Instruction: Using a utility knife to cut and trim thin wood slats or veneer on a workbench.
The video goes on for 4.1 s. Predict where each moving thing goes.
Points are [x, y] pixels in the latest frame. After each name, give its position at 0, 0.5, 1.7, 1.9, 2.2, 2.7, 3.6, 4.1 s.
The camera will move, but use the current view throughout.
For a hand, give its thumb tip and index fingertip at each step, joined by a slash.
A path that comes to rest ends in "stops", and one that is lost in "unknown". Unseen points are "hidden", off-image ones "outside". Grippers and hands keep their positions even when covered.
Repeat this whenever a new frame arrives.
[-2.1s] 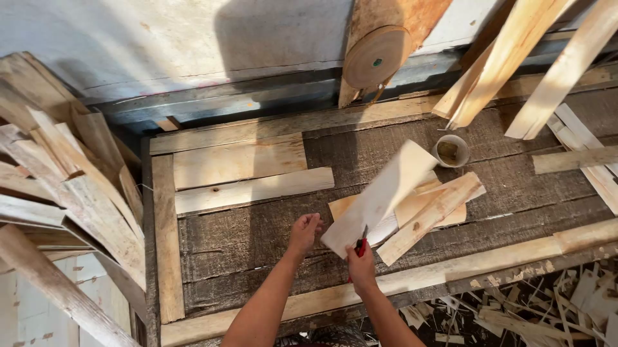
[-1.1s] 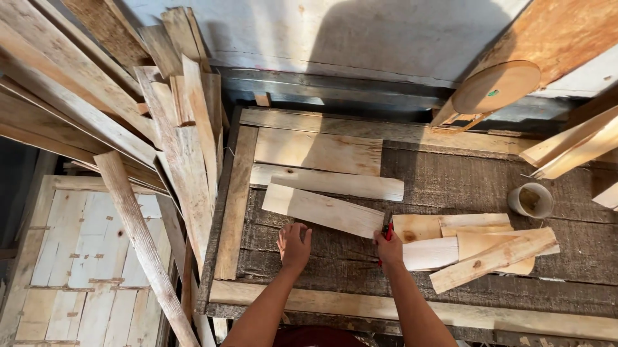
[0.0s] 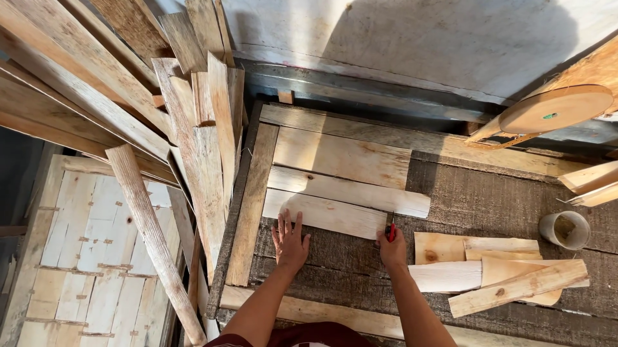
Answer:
left hand: [308, 234]/[299, 211] [312, 221]/[302, 199] [322, 211]/[312, 188] stops
right hand: [378, 231]/[384, 230] [377, 231]/[384, 237] [392, 221]/[399, 217] [392, 220]/[399, 217] [391, 220]/[400, 217] [388, 222]/[398, 214] [381, 217]/[384, 225] [381, 218]/[383, 226]

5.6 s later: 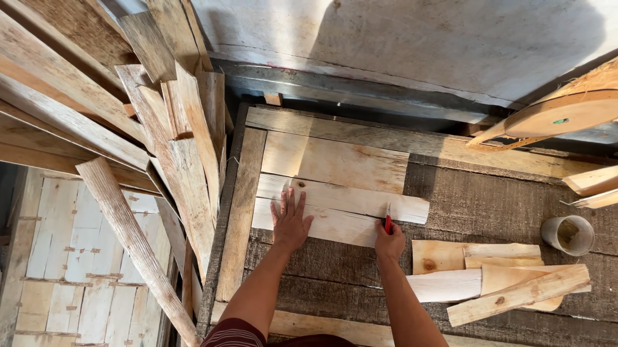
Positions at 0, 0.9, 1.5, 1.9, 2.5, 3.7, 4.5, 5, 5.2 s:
red utility knife: [388, 225] [388, 225] [387, 224] [387, 224] [388, 225] [393, 234] [392, 253] [389, 244] [390, 244]
left hand: [312, 216]/[302, 192] [310, 215]/[302, 192] [309, 215]/[301, 192] [310, 214]/[302, 191] [310, 215]/[302, 192] [313, 223]/[310, 208] [305, 251]/[304, 233] [310, 243]/[308, 213] [312, 243]/[308, 212]
right hand: [378, 220]/[382, 225] [377, 220]/[379, 227] [377, 220]/[379, 227] [378, 219]/[381, 224] [378, 219]/[380, 225] [381, 233]/[381, 231] [374, 249]/[381, 238] [376, 243]/[377, 239] [376, 242]/[378, 239]

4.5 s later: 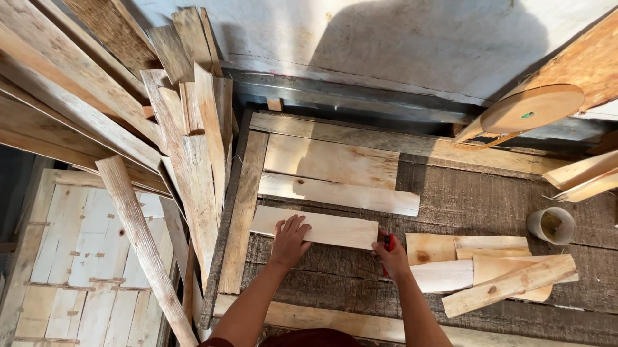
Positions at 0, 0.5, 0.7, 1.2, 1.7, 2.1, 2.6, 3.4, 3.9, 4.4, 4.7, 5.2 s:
pale wide veneer slat: [315, 227] [317, 220] [317, 220] [316, 218] [316, 218] [314, 218] [312, 218] [310, 215] [307, 211] stops
red utility knife: [390, 246] [388, 239] [388, 239] [386, 238] [385, 238] [383, 236] [381, 232] [380, 234] [376, 235] [366, 229] stops
left hand: [309, 245]/[308, 228] [313, 238]/[311, 209] [315, 238]/[311, 208] [315, 237]/[308, 207] [317, 238]/[308, 207] [318, 237]/[310, 209] [325, 234]/[312, 207] [346, 224]/[350, 205] stops
right hand: [373, 243]/[380, 233] [375, 238]/[376, 235] [375, 237]/[377, 235] [372, 236]/[376, 234] [373, 234]/[375, 234] [372, 233]/[374, 232] [369, 230]/[373, 238] [369, 230]/[373, 234] [371, 238]/[384, 219] [362, 239]/[372, 216] stops

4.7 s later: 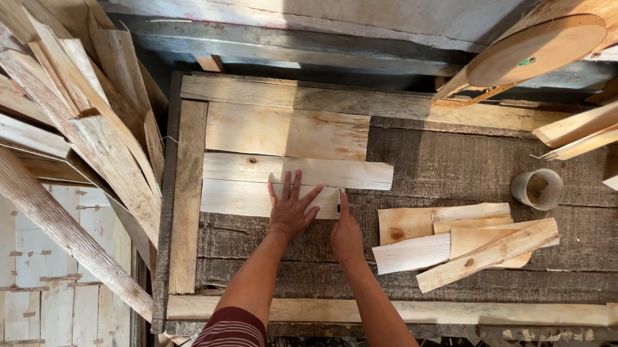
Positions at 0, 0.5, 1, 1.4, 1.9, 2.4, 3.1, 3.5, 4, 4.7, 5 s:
red utility knife: [340, 209] [339, 208] [338, 210] [338, 213] [338, 223] [337, 237] [338, 206] stops
right hand: [338, 219]/[346, 192] [337, 219]/[346, 194] [335, 220]/[344, 194] [336, 225]/[344, 197] [336, 235]/[345, 207] [334, 248]/[344, 221] [336, 217]/[345, 192] stops

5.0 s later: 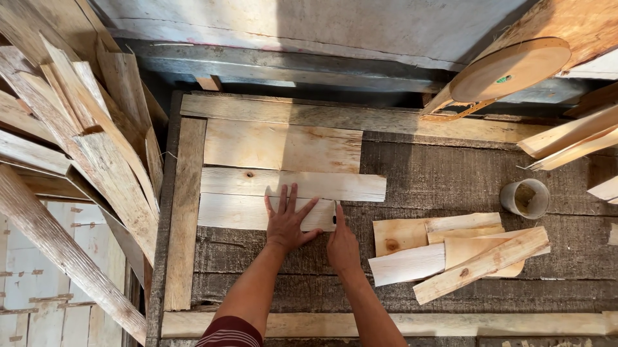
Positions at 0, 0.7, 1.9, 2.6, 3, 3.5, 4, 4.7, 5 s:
red utility knife: [335, 220] [334, 237] [335, 222] [334, 249] [336, 231] [335, 221] [334, 224] [338, 250] [336, 223]
right hand: [333, 229]/[342, 203] [333, 249]/[342, 221] [334, 232]/[341, 206] [333, 261]/[342, 233] [335, 241]/[342, 216] [333, 232]/[341, 206] [333, 235]/[341, 208] [336, 261]/[345, 235] [334, 233]/[342, 207]

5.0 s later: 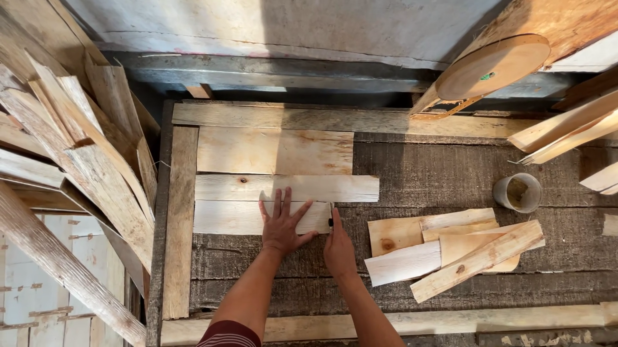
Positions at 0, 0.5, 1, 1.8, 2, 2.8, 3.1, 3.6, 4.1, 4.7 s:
red utility knife: [331, 223] [329, 222] [328, 222] [329, 231] [329, 243] [355, 230] [358, 239] stops
right hand: [330, 233]/[337, 207] [329, 233]/[335, 207] [327, 230]/[334, 205] [329, 243]/[336, 215] [329, 256]/[334, 228] [352, 237]/[364, 223] [328, 228]/[337, 216] [333, 219]/[340, 210] [330, 212]/[337, 203] [328, 209]/[334, 199]

